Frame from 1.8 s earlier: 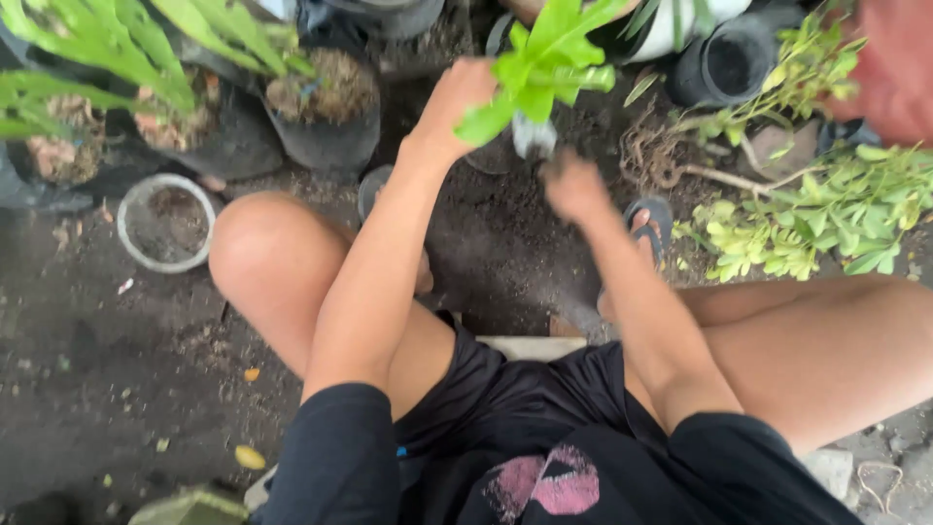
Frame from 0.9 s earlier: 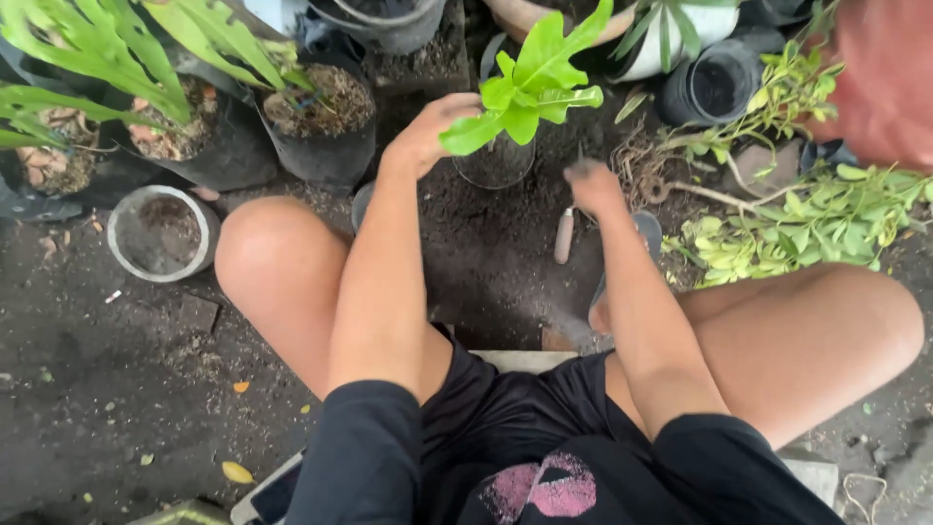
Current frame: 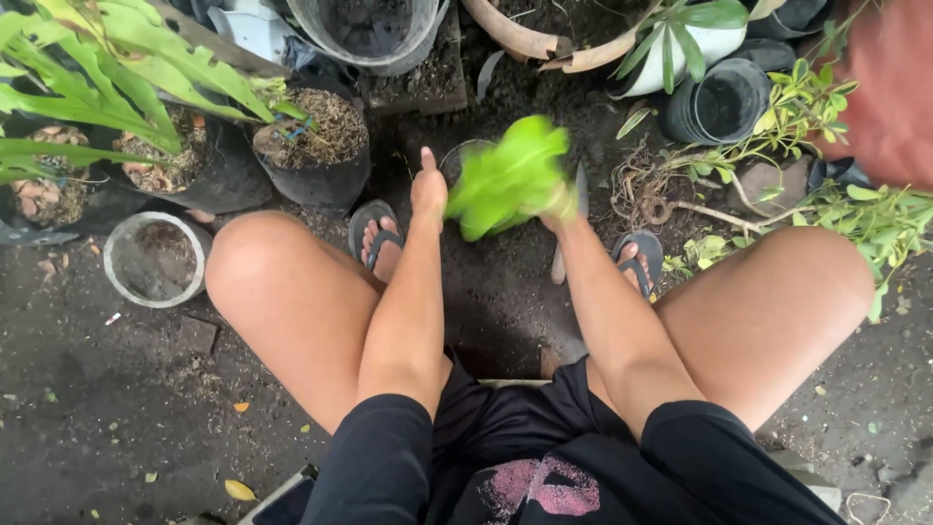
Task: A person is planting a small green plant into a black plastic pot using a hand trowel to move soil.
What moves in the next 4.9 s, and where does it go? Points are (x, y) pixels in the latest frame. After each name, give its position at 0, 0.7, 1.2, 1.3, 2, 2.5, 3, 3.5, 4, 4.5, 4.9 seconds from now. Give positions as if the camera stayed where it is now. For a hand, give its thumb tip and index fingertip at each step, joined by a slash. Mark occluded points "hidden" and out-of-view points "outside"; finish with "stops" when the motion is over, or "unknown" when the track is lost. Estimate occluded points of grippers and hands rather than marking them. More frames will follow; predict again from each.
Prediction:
green leafy plant in a black pot: (493, 178) (500, 181) (500, 179) (498, 170) (391, 153) outside (160, 328) (175, 297) stops
metal hand trowel: (570, 230) (570, 230) (570, 230) (570, 230) (570, 230) (570, 230) (570, 230) (570, 230) (570, 230) (570, 230) (580, 214)
dusty black plastic pot: (364, 20) (364, 20) (364, 20) (364, 20) (364, 20) (364, 20) (364, 20) (364, 20) (364, 20) (374, 22) (487, 67)
left hand: (423, 145)/(441, 179) (414, 140)/(457, 162) (415, 147)/(454, 163) (417, 155)/(439, 162) (334, 49)/(342, 94) (56, 362)/(78, 325) (262, 297)/(265, 294) (294, 288)/(316, 278) (293, 13)/(305, 18) (343, 22)/(318, 15) (433, 40)/(418, 30)
right hand: (550, 142)/(531, 161) (555, 160)/(535, 182) (559, 161)/(542, 180) (552, 164)/(537, 186) (541, 10)/(500, 31) (84, 206)/(139, 189) (263, 211)/(284, 218) (321, 203)/(330, 197) (287, 66)/(264, 37) (583, 175)/(601, 170) (545, 235)/(574, 218)

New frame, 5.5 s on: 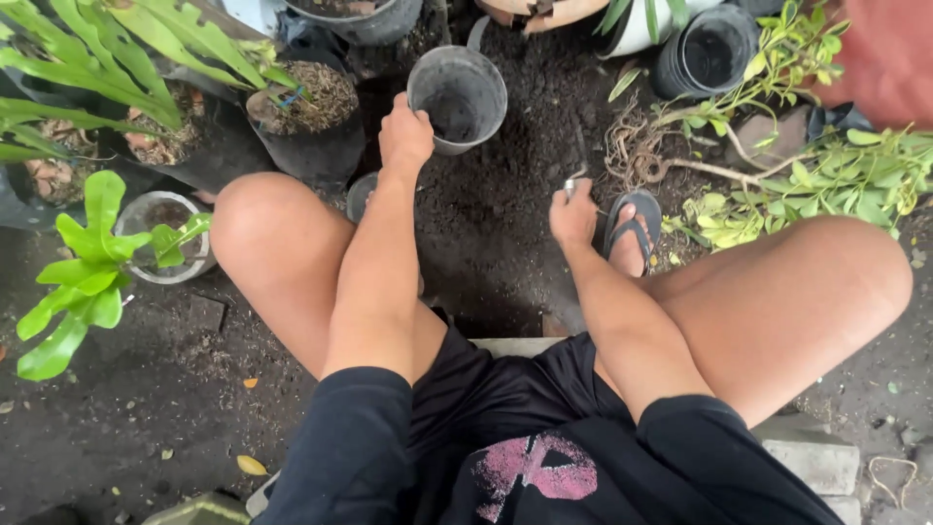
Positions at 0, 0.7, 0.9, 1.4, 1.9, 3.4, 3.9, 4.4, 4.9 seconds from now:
metal hand trowel: (577, 168) (542, 145) (518, 189) (519, 205) (504, 192) (508, 186) (504, 217) (563, 185) (540, 225)
dusty black plastic pot: (456, 99) (443, 53) (429, 56) (444, 57) (431, 35) (469, 94) (460, 128) (473, 135) (483, 127)
left hand: (419, 107)/(411, 95) (406, 83)/(394, 67) (392, 90)/(384, 77) (406, 82)/(394, 64) (402, 67)/(391, 55) (438, 129)/(410, 90) (434, 145)/(411, 101) (480, 183)/(425, 113) (494, 181)/(447, 105)
right hand: (563, 192)/(572, 188) (537, 175)/(546, 172) (537, 213)/(540, 207) (527, 231)/(539, 220) (514, 230)/(520, 214) (522, 222)/(521, 200) (519, 233)/(528, 234) (561, 216)/(576, 218) (546, 248)/(552, 256)

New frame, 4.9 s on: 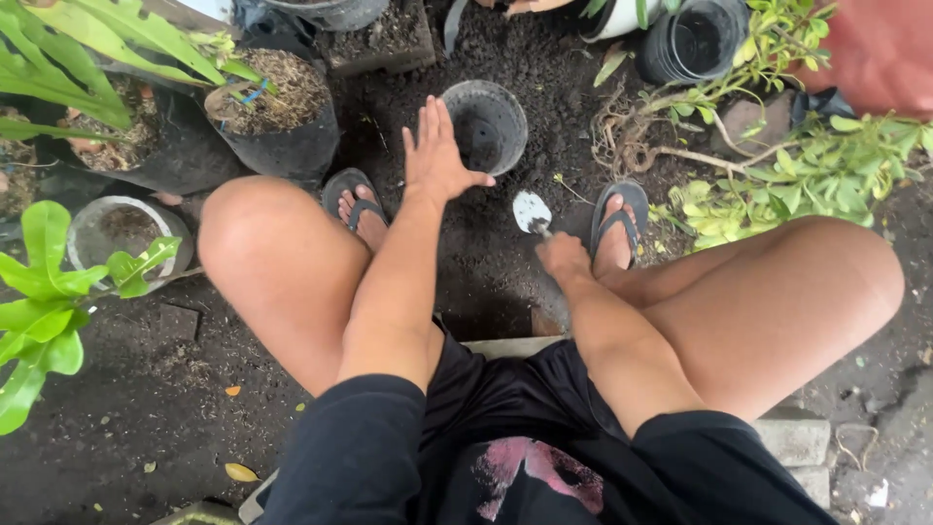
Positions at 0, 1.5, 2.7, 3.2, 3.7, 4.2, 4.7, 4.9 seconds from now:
metal hand trowel: (538, 223) (550, 133) (536, 188) (522, 170) (539, 158) (511, 156) (583, 102) (538, 123)
dusty black plastic pot: (481, 128) (477, 157) (497, 140) (465, 141) (477, 145) (481, 139) (461, 135) (467, 143)
left hand: (494, 185)/(443, 106) (448, 166)/(427, 146) (504, 187)/(461, 108) (441, 163)/(410, 135) (494, 198)/(426, 119) (496, 185)/(431, 119) (418, 153)/(412, 125) (428, 158)/(419, 129)
right hand: (544, 246)/(550, 253) (540, 169)/(559, 164) (525, 217)/(545, 206) (513, 196)/(525, 191) (529, 190)/(543, 181) (534, 196)/(542, 174) (558, 155)/(582, 138) (552, 166)/(566, 144)

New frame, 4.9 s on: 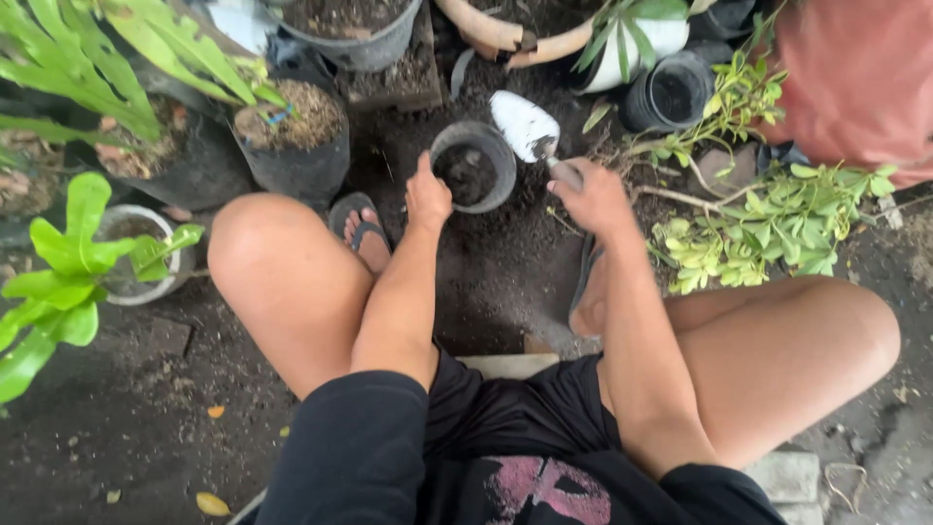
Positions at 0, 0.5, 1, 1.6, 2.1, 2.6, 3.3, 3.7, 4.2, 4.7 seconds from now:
metal hand trowel: (539, 144) (505, 191) (498, 185) (556, 130) (538, 167) (488, 206) (563, 159) (528, 215) (510, 269) (503, 237)
dusty black plastic pot: (471, 166) (477, 173) (477, 174) (474, 167) (486, 179) (485, 180) (486, 168) stops
left hand: (434, 178)/(427, 152) (445, 186)/(436, 154) (444, 185)/(435, 155) (444, 182)/(428, 162) (495, 223)/(442, 154) (482, 233)/(443, 157) (483, 221)/(442, 153) (492, 228)/(456, 152) (500, 220)/(457, 146) (495, 218)/(451, 147)
right hand: (551, 182)/(564, 165) (518, 207)/(529, 196) (508, 204)/(515, 197) (564, 161)/(574, 148) (559, 199)/(565, 179) (499, 220)/(502, 208) (568, 207)/(576, 181) (527, 226)/(534, 220) (531, 288)/(534, 278) (508, 243)/(518, 242)

